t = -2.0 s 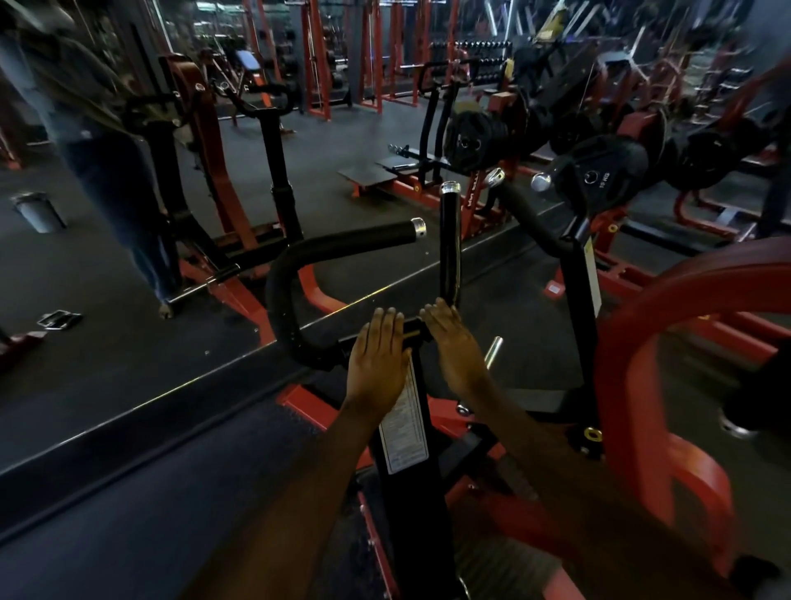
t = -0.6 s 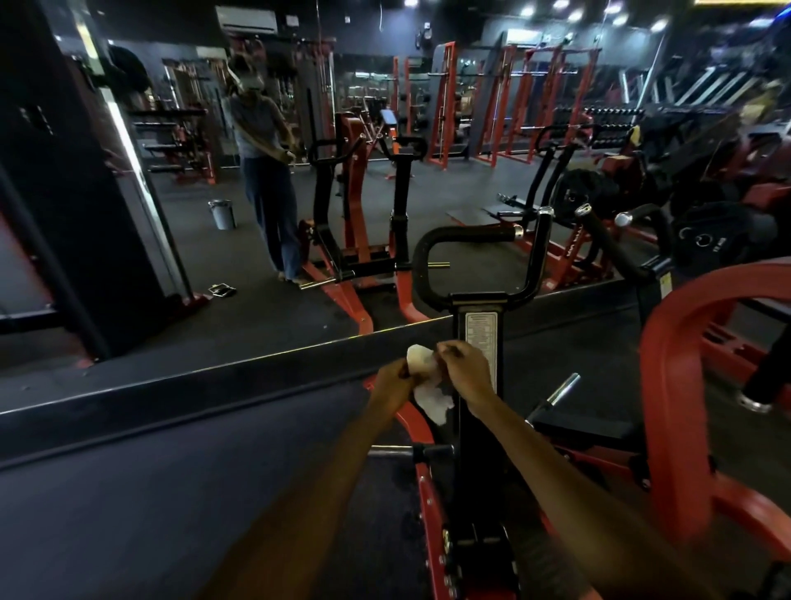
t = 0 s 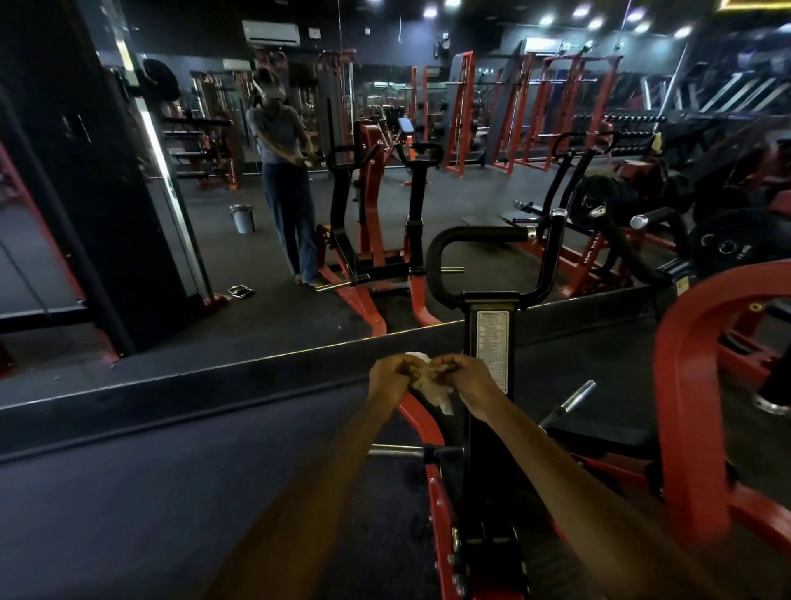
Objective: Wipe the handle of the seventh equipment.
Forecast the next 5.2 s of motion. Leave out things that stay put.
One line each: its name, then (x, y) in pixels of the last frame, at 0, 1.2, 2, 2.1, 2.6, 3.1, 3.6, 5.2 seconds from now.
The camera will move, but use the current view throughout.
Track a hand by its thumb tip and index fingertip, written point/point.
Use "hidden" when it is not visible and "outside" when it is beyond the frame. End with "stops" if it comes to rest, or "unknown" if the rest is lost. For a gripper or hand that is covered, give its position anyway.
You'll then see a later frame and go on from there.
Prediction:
small white wipe: (429, 381) (425, 366) (426, 357) (425, 358) (422, 355) (512, 277) (521, 231) (457, 245)
left hand: (413, 372)/(421, 361) (413, 369)/(419, 361) (416, 365)/(419, 352) (417, 366)/(419, 352) (420, 361)/(408, 337) (439, 279)/(425, 262) (487, 309)/(486, 300) (482, 318)/(480, 302)
right hand: (438, 377)/(432, 365) (434, 366)/(429, 355) (434, 361)/(441, 351) (433, 365)/(433, 358) (427, 355)/(425, 350) (511, 275)/(511, 271) (525, 242)/(525, 222) (460, 245)/(464, 252)

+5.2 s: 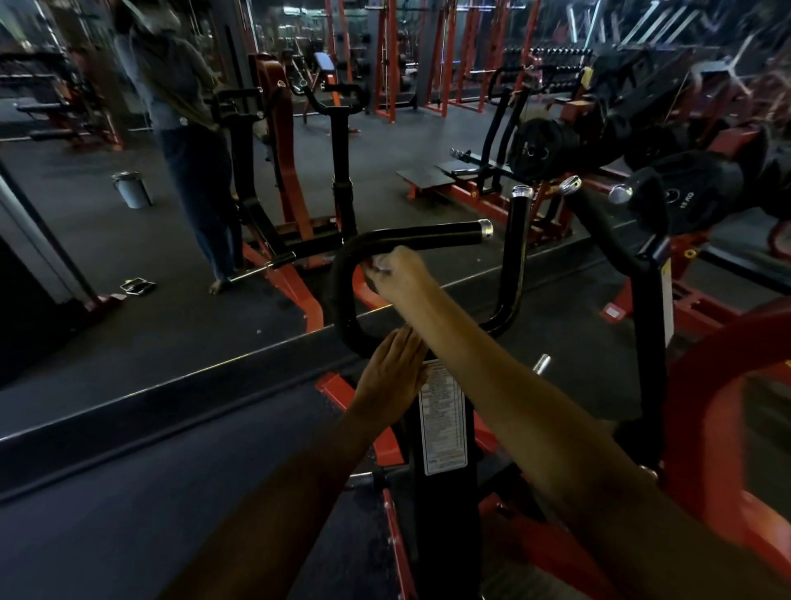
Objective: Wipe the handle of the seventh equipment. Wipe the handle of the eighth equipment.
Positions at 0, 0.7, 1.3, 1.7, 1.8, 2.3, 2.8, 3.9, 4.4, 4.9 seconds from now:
small white wipe: (376, 264) (433, 239) (480, 220) (464, 249) (459, 258) (438, 298) (300, 368) (310, 253) (374, 231) (383, 241)
left hand: (425, 367)/(421, 337) (425, 368)/(421, 328) (426, 369)/(423, 328) (425, 368)/(421, 327) (425, 368)/(421, 328) (378, 336)/(374, 300) (267, 387)/(264, 368) (281, 242)/(289, 242) (362, 226)/(376, 225) (395, 232)/(414, 238)
right hand: (379, 265)/(388, 272) (451, 230)/(446, 217) (483, 265)/(481, 220) (475, 254)/(441, 211) (494, 271)/(470, 222) (430, 301)/(428, 288) (297, 370)/(294, 365) (312, 252)/(310, 253) (373, 233)/(370, 233) (382, 239)/(387, 241)

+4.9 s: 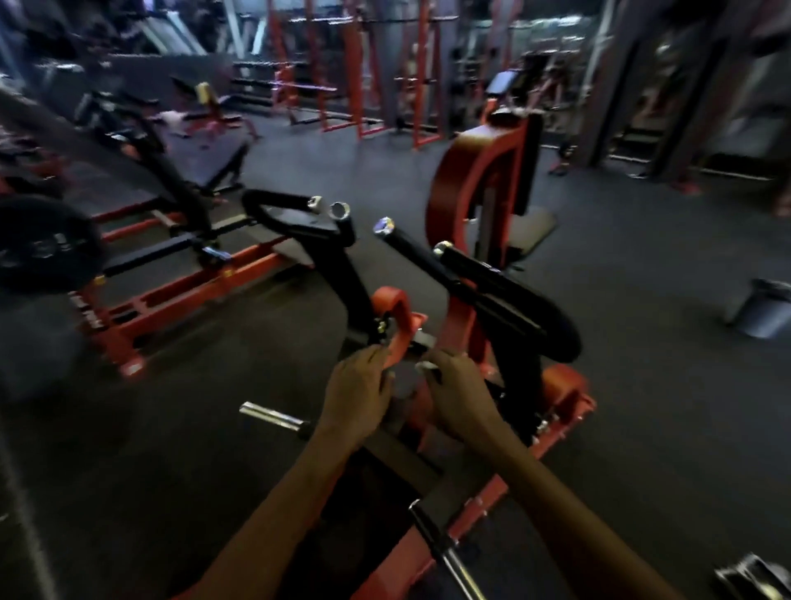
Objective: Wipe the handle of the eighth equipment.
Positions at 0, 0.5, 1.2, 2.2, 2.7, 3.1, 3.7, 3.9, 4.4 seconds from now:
small white wipe: (428, 367) (478, 344) (547, 312) (587, 342) (585, 340) (552, 360) (545, 344) (523, 329) hidden
left hand: (393, 368)/(390, 350) (490, 268)/(502, 252) (490, 278)/(505, 259) (487, 280)/(501, 260) (482, 279)/(499, 262) (480, 259)/(490, 261) stops
right hand: (430, 366)/(424, 365) (500, 309)/(491, 291) (566, 327)/(567, 309) (560, 368)/(588, 350) (576, 356)/(585, 335) (564, 366)/(565, 353) (545, 350)/(550, 350) (526, 335)/(515, 323) (544, 357)/(551, 347)

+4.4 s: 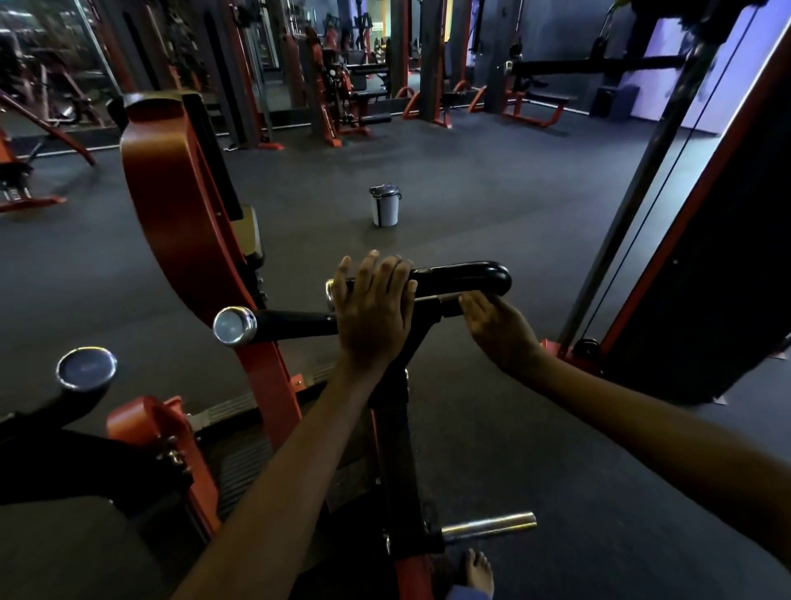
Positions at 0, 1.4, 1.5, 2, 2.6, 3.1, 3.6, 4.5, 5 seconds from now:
small white wipe: hidden (469, 319) (487, 313) (490, 286) (494, 246) (490, 256) (493, 270) (498, 298) (507, 266)
left hand: (405, 274)/(398, 261) (404, 283)/(398, 258) (404, 284)/(398, 259) stops
right hand: (478, 315)/(466, 303) (464, 318)/(463, 304) (481, 315)/(477, 298) (483, 286)/(470, 291) (502, 250)/(475, 254) (514, 279)/(490, 257) (480, 308)/(469, 302) (524, 300)/(521, 291) (507, 286)/(494, 268)

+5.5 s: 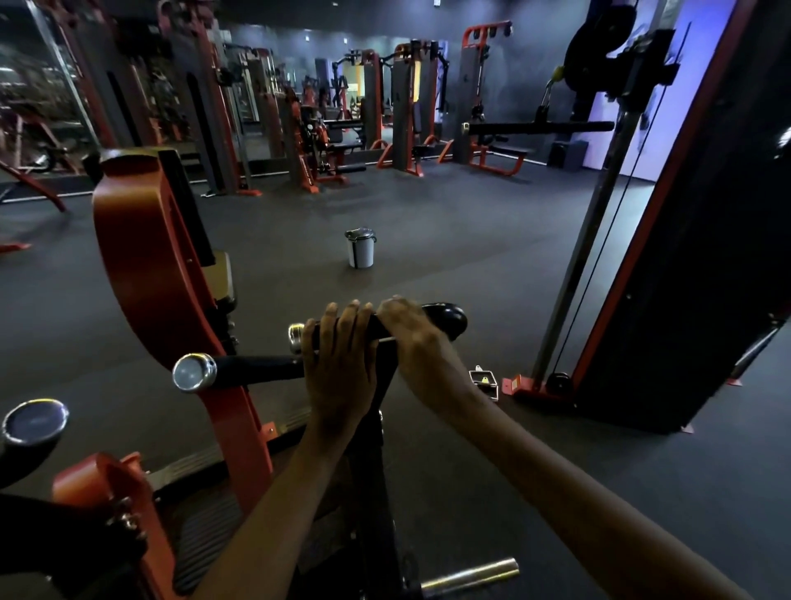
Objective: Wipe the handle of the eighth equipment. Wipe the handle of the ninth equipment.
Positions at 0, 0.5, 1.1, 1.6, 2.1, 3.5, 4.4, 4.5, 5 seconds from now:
small white wipe: (460, 302) (458, 298) (559, 293) (634, 307) (614, 282) (347, 228) hidden hidden hidden
left hand: (366, 331)/(357, 304) (365, 338)/(358, 309) (499, 276)/(488, 260) (566, 307)/(550, 299) (579, 274)/(560, 264) (341, 245)/(329, 247) (157, 202)/(120, 198) stops
right hand: (412, 328)/(390, 302) (476, 332)/(468, 312) (563, 290)/(561, 292) (634, 304)/(634, 308) (611, 276)/(612, 279) (346, 227)/(347, 230) (165, 231)/(162, 225) (159, 228)/(151, 225) (160, 242)/(150, 240)

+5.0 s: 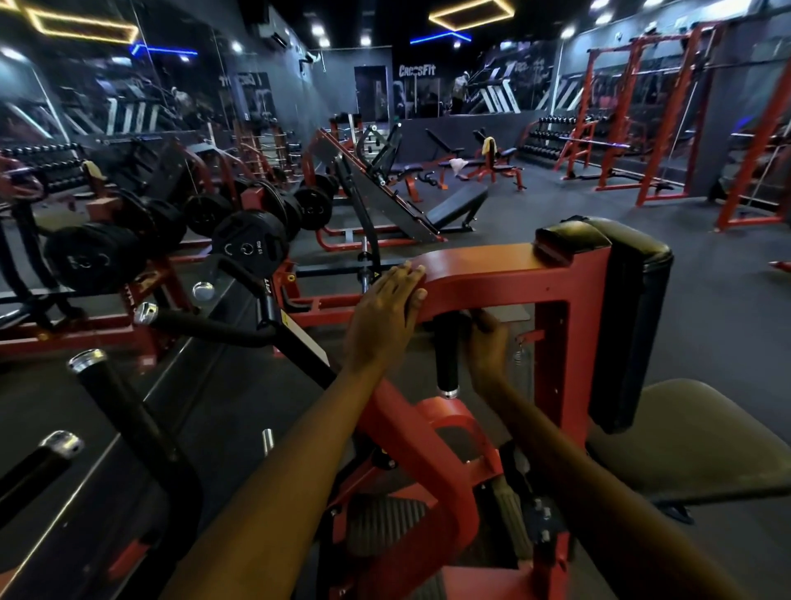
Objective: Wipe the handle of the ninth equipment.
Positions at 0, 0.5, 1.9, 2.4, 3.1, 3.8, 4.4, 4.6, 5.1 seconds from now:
small white wipe: hidden hidden hidden hidden (452, 386) (455, 337) (467, 385) hidden hidden
right hand: (464, 331)/(453, 321) (464, 330)/(456, 315) (450, 341)/(433, 322) (415, 384)/(413, 373) (467, 384)/(446, 366) (456, 376)/(452, 337) (461, 373)/(458, 365) (448, 321)/(442, 335) (458, 307)/(455, 298)

